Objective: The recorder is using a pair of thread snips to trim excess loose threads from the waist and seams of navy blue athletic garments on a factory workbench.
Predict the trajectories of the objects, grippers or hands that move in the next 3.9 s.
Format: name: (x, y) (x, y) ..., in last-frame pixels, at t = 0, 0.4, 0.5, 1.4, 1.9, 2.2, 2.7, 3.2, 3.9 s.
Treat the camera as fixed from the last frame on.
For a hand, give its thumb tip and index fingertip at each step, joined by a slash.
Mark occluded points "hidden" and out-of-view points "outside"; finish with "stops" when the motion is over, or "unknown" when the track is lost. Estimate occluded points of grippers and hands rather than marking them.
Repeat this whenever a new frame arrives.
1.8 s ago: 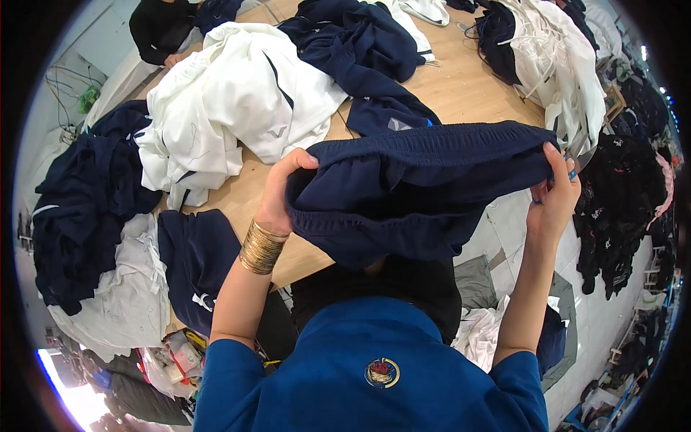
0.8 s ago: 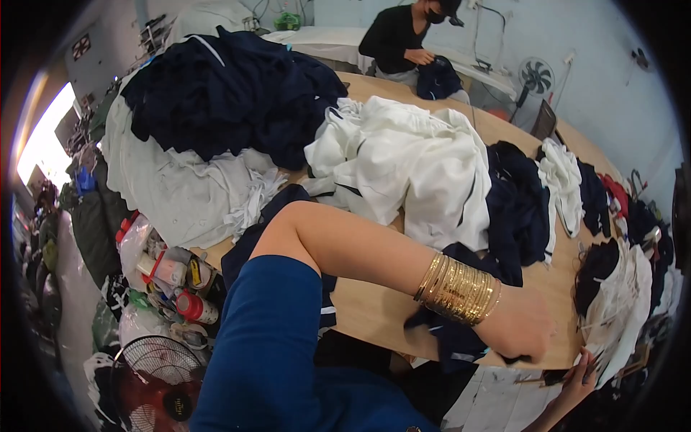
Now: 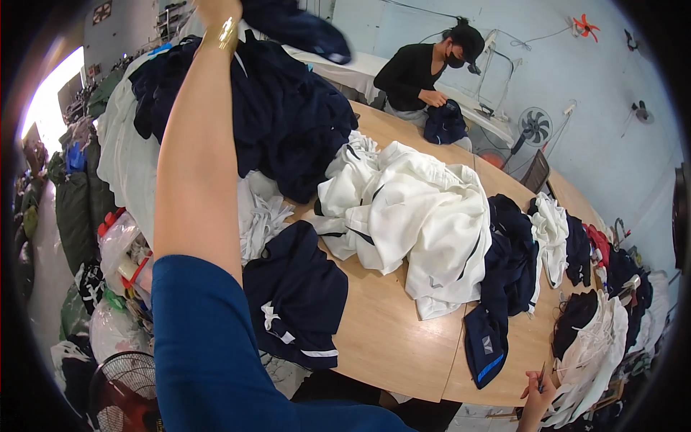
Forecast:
navy shorts with bright blue stripe: (492, 313) (492, 313) (492, 313) (505, 345) (507, 365) (497, 367) (507, 371) (505, 370) (494, 354)
blue-handled thread snips: (541, 380) (516, 387) (511, 386) (493, 424) (488, 398) (497, 385) (526, 408) (529, 410) (498, 392)
left hand: outside (279, 116)/(283, 93) (329, 153)/(339, 132) (440, 369)/(443, 367) (451, 365)/(461, 353) (447, 356)/(450, 347) (454, 321)/(450, 321) (453, 315)/(448, 316) (440, 324)/(439, 317)
right hand: (535, 370)/(530, 373) (510, 383)/(505, 385) (507, 382)/(502, 384) (493, 415)/(488, 415) (482, 397)/(505, 385) (494, 390)/(509, 380) (519, 404)/(516, 406) (522, 406)/(520, 406) (498, 388)/(500, 389)

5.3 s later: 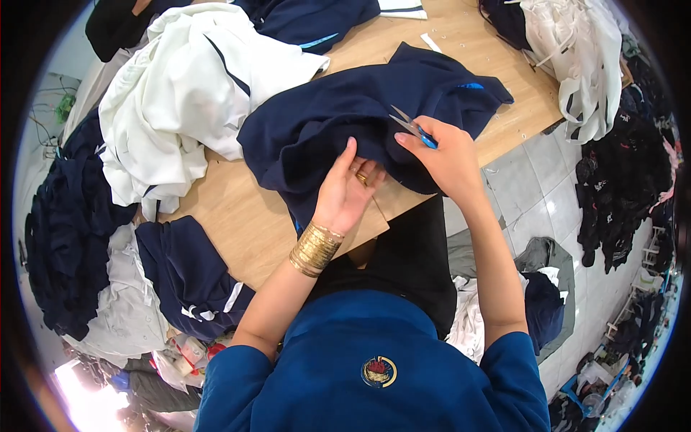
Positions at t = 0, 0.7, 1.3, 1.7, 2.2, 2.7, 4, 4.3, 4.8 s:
navy shorts with bright blue stripe: (362, 124) (394, 149) (402, 155) stops
blue-handled thread snips: (416, 130) (480, 197) (449, 229) (460, 225) (478, 243) (466, 236) (465, 236) (456, 239) (451, 239)
left hand: (355, 145)/(364, 145) (387, 209)/(398, 193) (395, 225)/(403, 200) (399, 224)/(403, 198) (413, 231)/(414, 209) (404, 218)/(403, 192) (412, 230)/(401, 194) (407, 231)/(400, 196) (405, 234)/(403, 206)
right hand: (401, 135)/(416, 136) (460, 207)/(480, 171) (438, 240)/(459, 206) (443, 236)/(460, 202) (448, 220)/(454, 213) (446, 242)/(468, 225) (448, 244)/(469, 232) (438, 249)/(464, 230) (436, 250)/(463, 230)

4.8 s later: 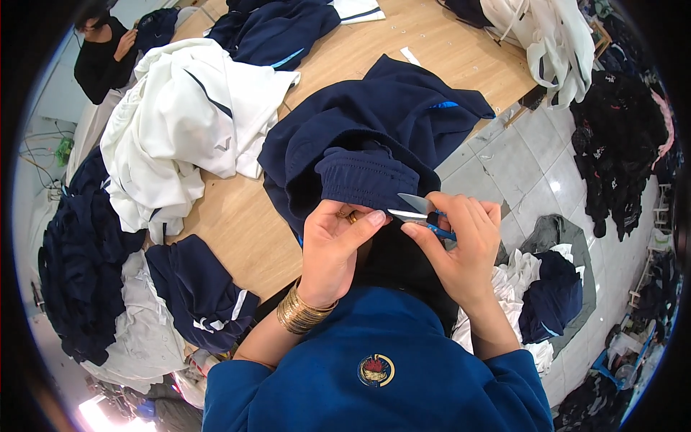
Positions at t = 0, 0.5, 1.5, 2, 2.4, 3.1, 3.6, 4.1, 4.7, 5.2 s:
blue-handled thread snips: (421, 215) (436, 211) (430, 205) (410, 225) (452, 205) (419, 214) (428, 210) (421, 214) (421, 214) (433, 206)
left hand: (373, 216)/(370, 191) (376, 216)/(371, 195) (385, 217)/(381, 195) (384, 221)/(380, 194) (380, 216)/(378, 196) (382, 213)/(378, 198) (379, 214)/(376, 197) (378, 208)/(383, 194) (378, 204)/(390, 202) (373, 204)/(384, 196)
right hand: (407, 228)/(431, 204) (413, 221)/(433, 201) (407, 207)/(413, 195) (410, 216)/(412, 199) (419, 204)/(433, 186) (404, 223)/(424, 205) (412, 216)/(430, 203) (409, 222)/(429, 204) (410, 219)/(429, 205) (418, 211)/(435, 200)

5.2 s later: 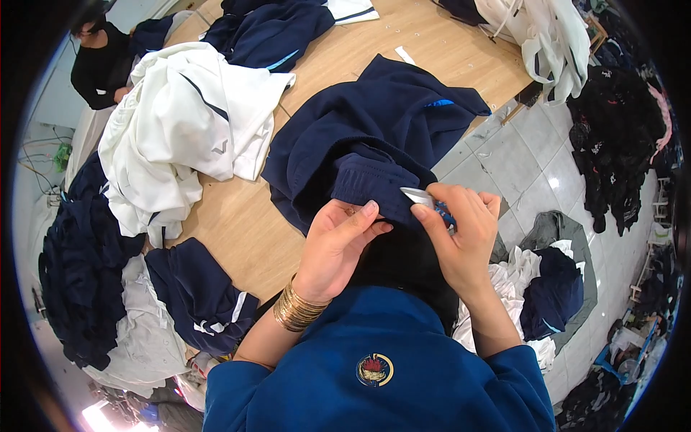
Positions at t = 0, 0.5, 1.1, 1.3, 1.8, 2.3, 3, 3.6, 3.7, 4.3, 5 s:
blue-handled thread snips: (430, 204) (426, 199) (455, 199) (455, 210) (423, 199) (416, 204) (417, 204) (438, 190) (452, 189) (428, 205) (430, 206)
left hand: (369, 203)/(380, 195) (364, 205)/(371, 193) (363, 211)/(367, 195) (360, 206)/(368, 192) (357, 208)/(361, 183) (358, 209)/(360, 179) (356, 209)/(359, 182) (350, 198)/(354, 171) (344, 195)/(350, 170) (347, 194)/(359, 169) (346, 194)/(359, 174)
right hand: (415, 209)/(431, 198) (413, 210)/(434, 191) (424, 183)/(424, 182) (411, 202)/(422, 194) (402, 212)/(424, 187) (402, 212)/(422, 193) (404, 208)/(423, 196) (421, 200)/(435, 186) (430, 200)/(445, 184) (415, 211)/(435, 195) (416, 211)/(436, 194)

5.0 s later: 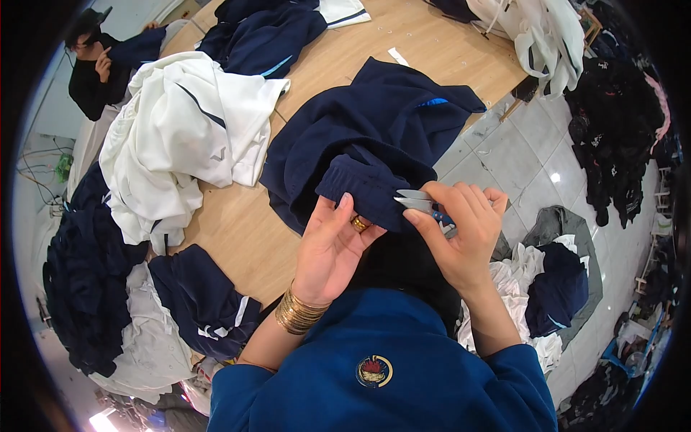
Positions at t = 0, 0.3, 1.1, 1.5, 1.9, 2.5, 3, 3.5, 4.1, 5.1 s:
blue-handled thread snips: (424, 205) (419, 205) (432, 206) (413, 219) (414, 218) (417, 221) (414, 221) (416, 220) (418, 219) (419, 215)
left hand: (339, 196)/(353, 176) (342, 196)/(355, 178) (340, 195)/(349, 174) (343, 197)/(349, 176) (347, 201)/(350, 179) (370, 215)/(352, 183) (374, 217)/(355, 183) (374, 216)/(363, 184) (375, 216)/(362, 186) (374, 215)/(371, 191)
right hand: (410, 211)/(429, 193) (407, 211)/(425, 192) (412, 212)/(428, 198) (403, 226)/(421, 209) (404, 221)/(421, 207) (405, 228)/(423, 212) (406, 227)/(424, 213) unknown

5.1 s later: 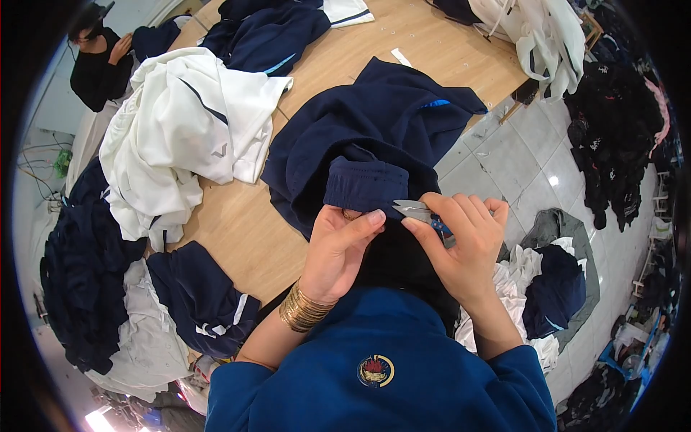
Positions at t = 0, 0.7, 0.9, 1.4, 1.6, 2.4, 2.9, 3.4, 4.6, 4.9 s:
navy shorts with bright blue stripe: (363, 143) (364, 142) (364, 142) (363, 142) (362, 142) (358, 198) (344, 232) (350, 233) (337, 229) (338, 227)
blue-handled thread snips: (422, 214) (427, 213) (421, 215) (428, 212) (422, 212) (463, 195) (502, 195) (468, 201) (417, 244) (415, 242)
left hand: (378, 213)/(375, 189) (379, 214)/(374, 191) (378, 216)/(376, 193) (377, 216)/(372, 191) (374, 215)/(370, 192) (351, 188)/(341, 144) (312, 213)/(299, 228) (349, 250)/(357, 239) (364, 246)/(351, 240) (366, 246)/(351, 239)
right hand: (410, 220)/(429, 203) (412, 219)/(428, 206) (409, 222)/(428, 208) (411, 218)/(430, 206) (410, 220)/(427, 204) (414, 234)/(430, 228) (456, 224)/(460, 212) (421, 230)/(432, 228) (414, 255)/(426, 226) (415, 253)/(427, 225)

